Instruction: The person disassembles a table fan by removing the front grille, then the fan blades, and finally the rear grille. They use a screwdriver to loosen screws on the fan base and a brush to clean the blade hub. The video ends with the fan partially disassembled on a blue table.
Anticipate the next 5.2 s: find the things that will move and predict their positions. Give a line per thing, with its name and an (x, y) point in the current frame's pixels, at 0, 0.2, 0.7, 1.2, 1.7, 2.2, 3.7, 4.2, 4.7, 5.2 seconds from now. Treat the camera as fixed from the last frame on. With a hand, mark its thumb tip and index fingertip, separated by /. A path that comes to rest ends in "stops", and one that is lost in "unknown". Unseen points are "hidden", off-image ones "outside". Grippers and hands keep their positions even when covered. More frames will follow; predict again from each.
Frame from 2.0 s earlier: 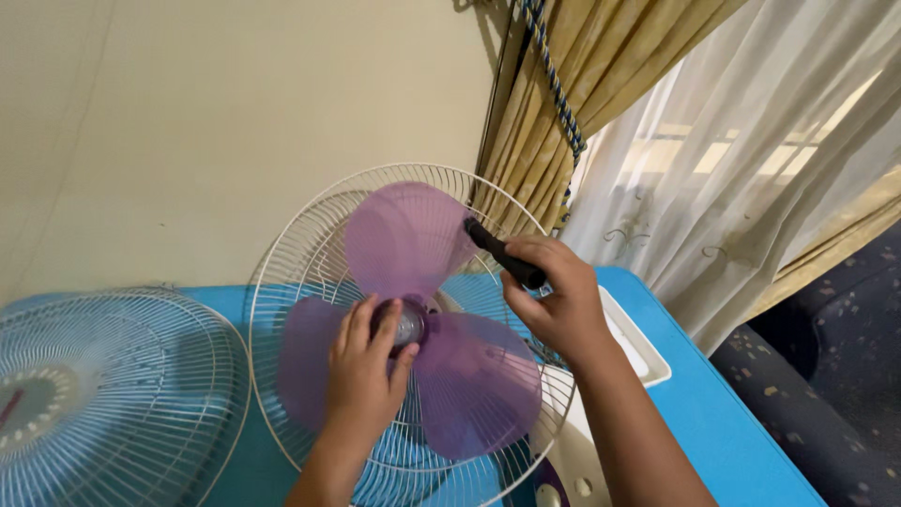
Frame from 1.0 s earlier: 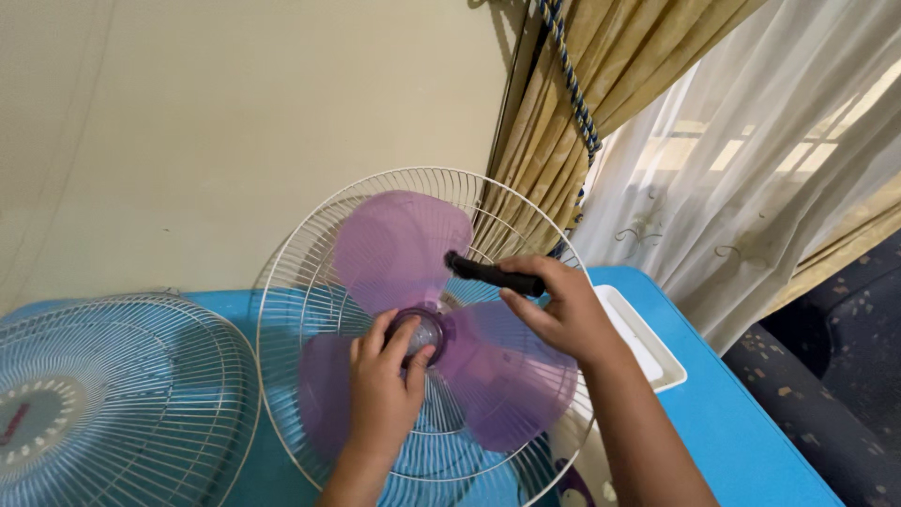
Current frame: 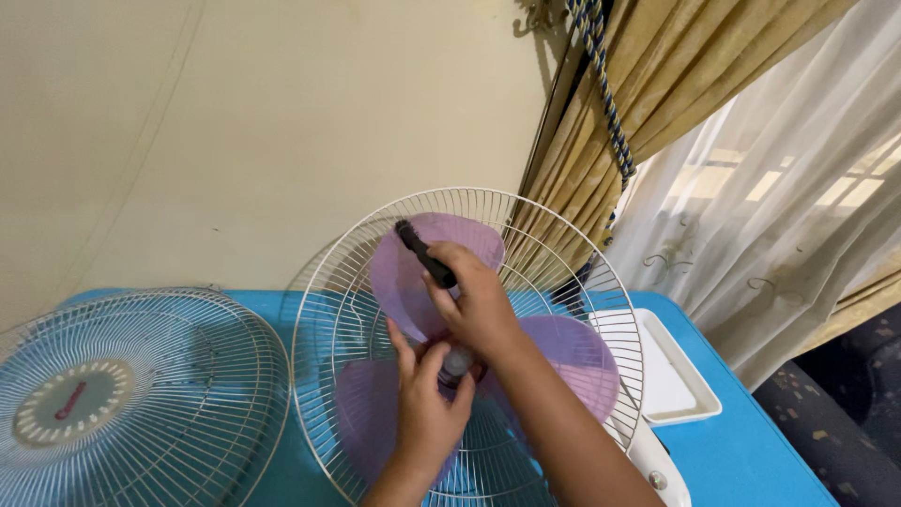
black cleaning brush: (425, 255) (446, 236) (424, 269) (439, 267) (477, 306) (529, 330) outside (483, 496) stops
left hand: (470, 373)/(455, 337) (468, 376)/(455, 339) (472, 372)/(455, 337) (474, 371)/(455, 341) (475, 370)/(453, 341) (476, 370)/(454, 342) (463, 381)/(439, 355) (466, 373)/(438, 357) (467, 378)/(448, 354) (477, 364)/(441, 365)
right hand: (425, 279)/(433, 250) (443, 255)/(453, 228) (433, 291)/(440, 263) (448, 287)/(454, 260) (488, 316)/(493, 298) (536, 339)/(547, 322) outside (498, 436)/(513, 409) (482, 363)/(500, 349) (489, 362)/(504, 360)

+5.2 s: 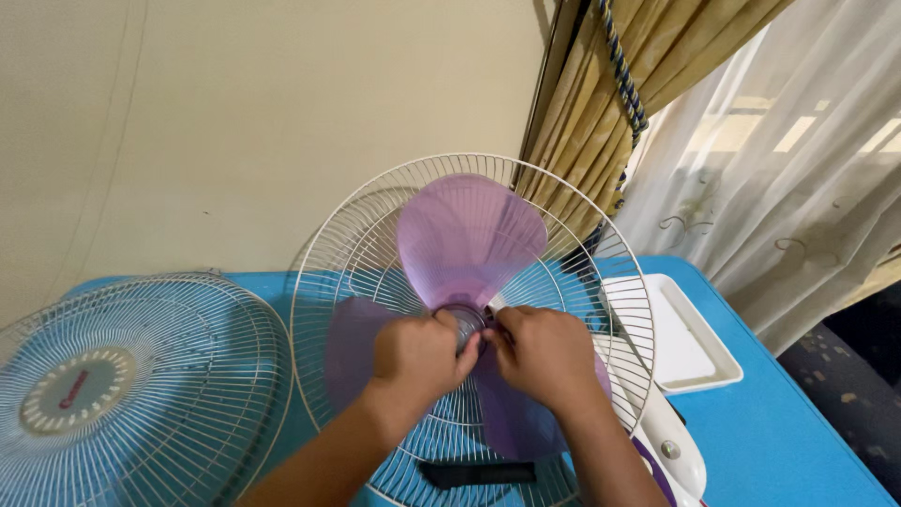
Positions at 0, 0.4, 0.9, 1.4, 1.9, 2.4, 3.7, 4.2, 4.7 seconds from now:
black cleaning brush: (479, 473) (479, 473) (479, 473) (479, 473) (479, 473) (479, 473) (479, 473) (470, 457) (377, 498)
white fan with purple blades and rear grille: (462, 327) (460, 323) (463, 318) (460, 317) (461, 317) (460, 315) (454, 318) (448, 312) (448, 310)
left hand: (476, 337)/(439, 339) (467, 316)/(437, 335) (471, 334)/(443, 318) (465, 307)/(435, 326) (473, 333)/(440, 312) (473, 315)/(441, 321) (460, 456)/(444, 416) (457, 464)/(457, 439) (353, 499)/(366, 469)
right hand: (487, 334)/(503, 332) (492, 328)/(501, 329) (493, 330)/(495, 325) (491, 327)/(496, 326) (491, 335)/(494, 332) (490, 336)/(495, 333) (590, 361)/(601, 339) (593, 366)/(642, 336) (591, 364)/(631, 332)

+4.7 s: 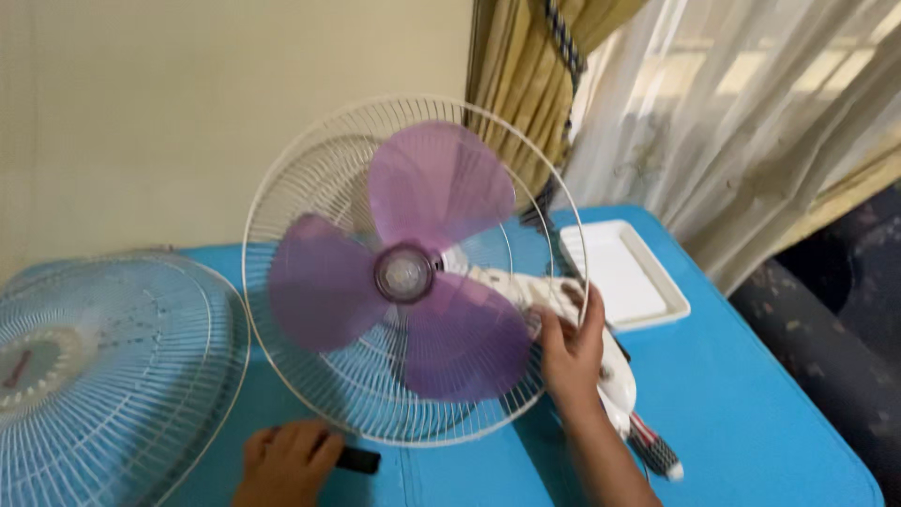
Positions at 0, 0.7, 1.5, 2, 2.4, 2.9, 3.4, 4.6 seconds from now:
white fan with purple blades and rear grille: (405, 273) (393, 266) (389, 261) (401, 264) stops
left hand: (325, 462)/(336, 433) (377, 456)/(346, 396) (493, 439)/(473, 393) (537, 398)/(520, 356) (568, 333)/(540, 281) (566, 280)/(560, 260) (562, 315)/(554, 280) (382, 352)/(330, 276)
right hand: (548, 316)/(586, 282) (554, 314)/(555, 284) (513, 355)/(517, 326) (609, 371)/(605, 358) (563, 394)/(552, 361) (567, 398)/(557, 363) (575, 400)/(572, 370) (534, 433)/(608, 384)

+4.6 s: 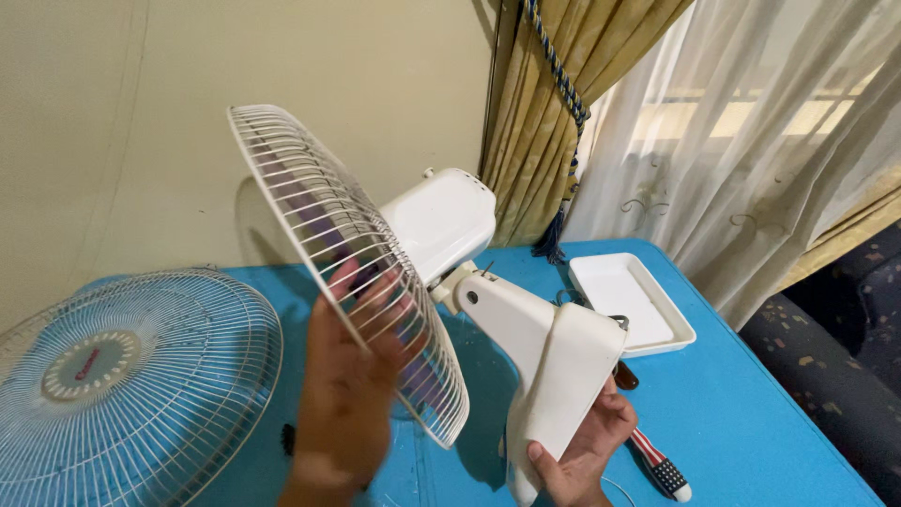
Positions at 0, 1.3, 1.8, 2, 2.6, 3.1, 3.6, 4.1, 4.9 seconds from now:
white fan with purple blades and rear grille: (411, 275) (377, 319) (378, 323) (390, 327) (396, 329) (393, 328) (401, 328) stops
white wire front grille with logo: (103, 370) (103, 370) (103, 370) (103, 370) (103, 370) (36, 385) (43, 385) (54, 383) (58, 383)
left hand: (396, 341)/(354, 277) (294, 437)/(271, 393) (296, 432)/(287, 413) (311, 419)/(281, 398) (200, 443)/(120, 409) outside outside outside (34, 444)/outside
right hand: (534, 440)/(604, 395) (496, 429)/(518, 368) (492, 424)/(507, 365) (493, 420)/(507, 363) (510, 414)/(538, 363) (518, 409)/(548, 359) (534, 410)/(564, 356) (536, 403)/(568, 351) (532, 410)/(572, 337)

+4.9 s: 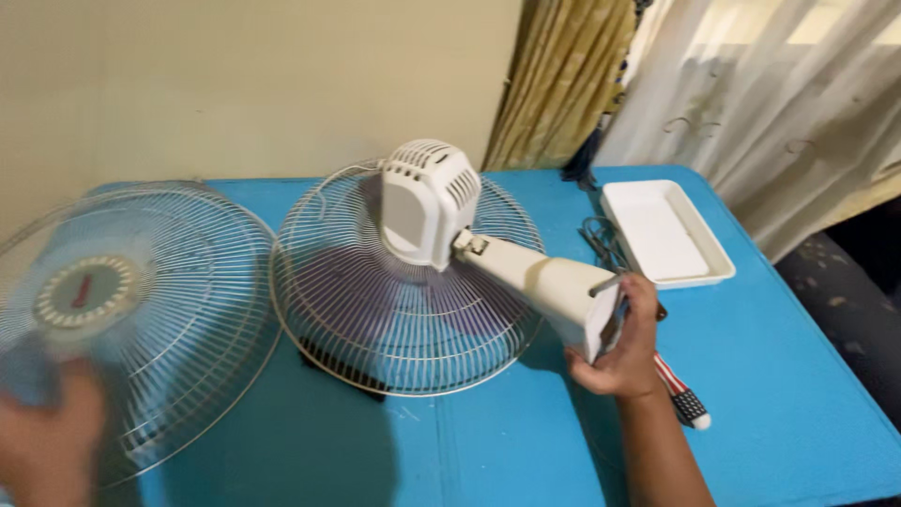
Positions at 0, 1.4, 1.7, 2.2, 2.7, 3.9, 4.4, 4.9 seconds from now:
white fan with purple blades and rear grille: (436, 258) (481, 260) (472, 262) (479, 265) stops
white wire front grille with logo: (96, 307) (264, 312) stops
screwdriver with American flag handle: (669, 376) (669, 376) (669, 376) (711, 382) (726, 397) (760, 364) (770, 360) (787, 362)
left hand: (82, 365)/(36, 362) (597, 296)/(597, 274) (596, 306)/(590, 277) (582, 290)/(588, 277) stops
right hand: (574, 353)/(628, 281) (644, 320)/(648, 309) (641, 373)/(650, 354) (683, 407)/(662, 363) (770, 424)/(675, 376) (786, 392)/(778, 362) (737, 375)/(790, 361) (789, 389)/(760, 356)

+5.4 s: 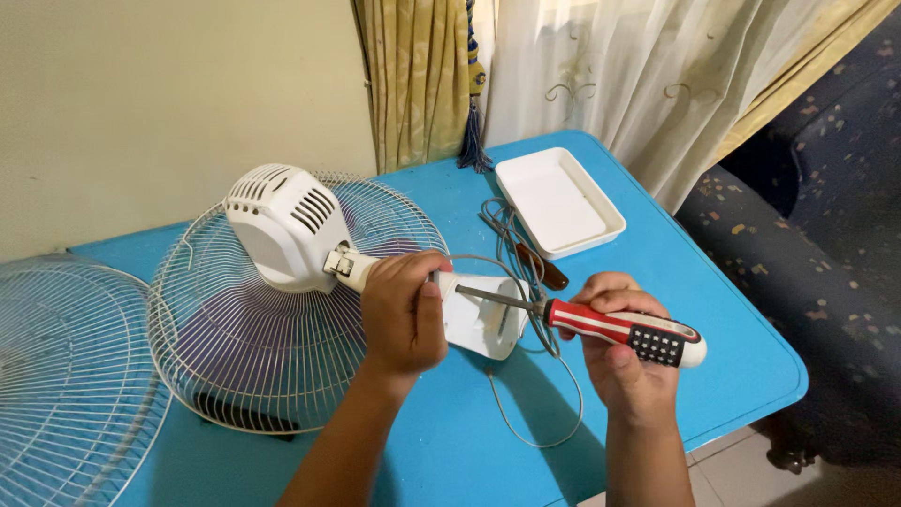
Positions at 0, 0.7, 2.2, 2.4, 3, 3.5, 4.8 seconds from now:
screwdriver with American flag handle: (583, 320) (585, 316) (589, 292) (587, 292) (591, 297) (587, 297) (593, 302)
right hand: (619, 351)/(602, 308) (649, 337)/(643, 304) (674, 313)/(680, 277) (660, 297)/(678, 263) (660, 320)/(678, 284) (659, 308)/(672, 283) (673, 332)/(684, 293)

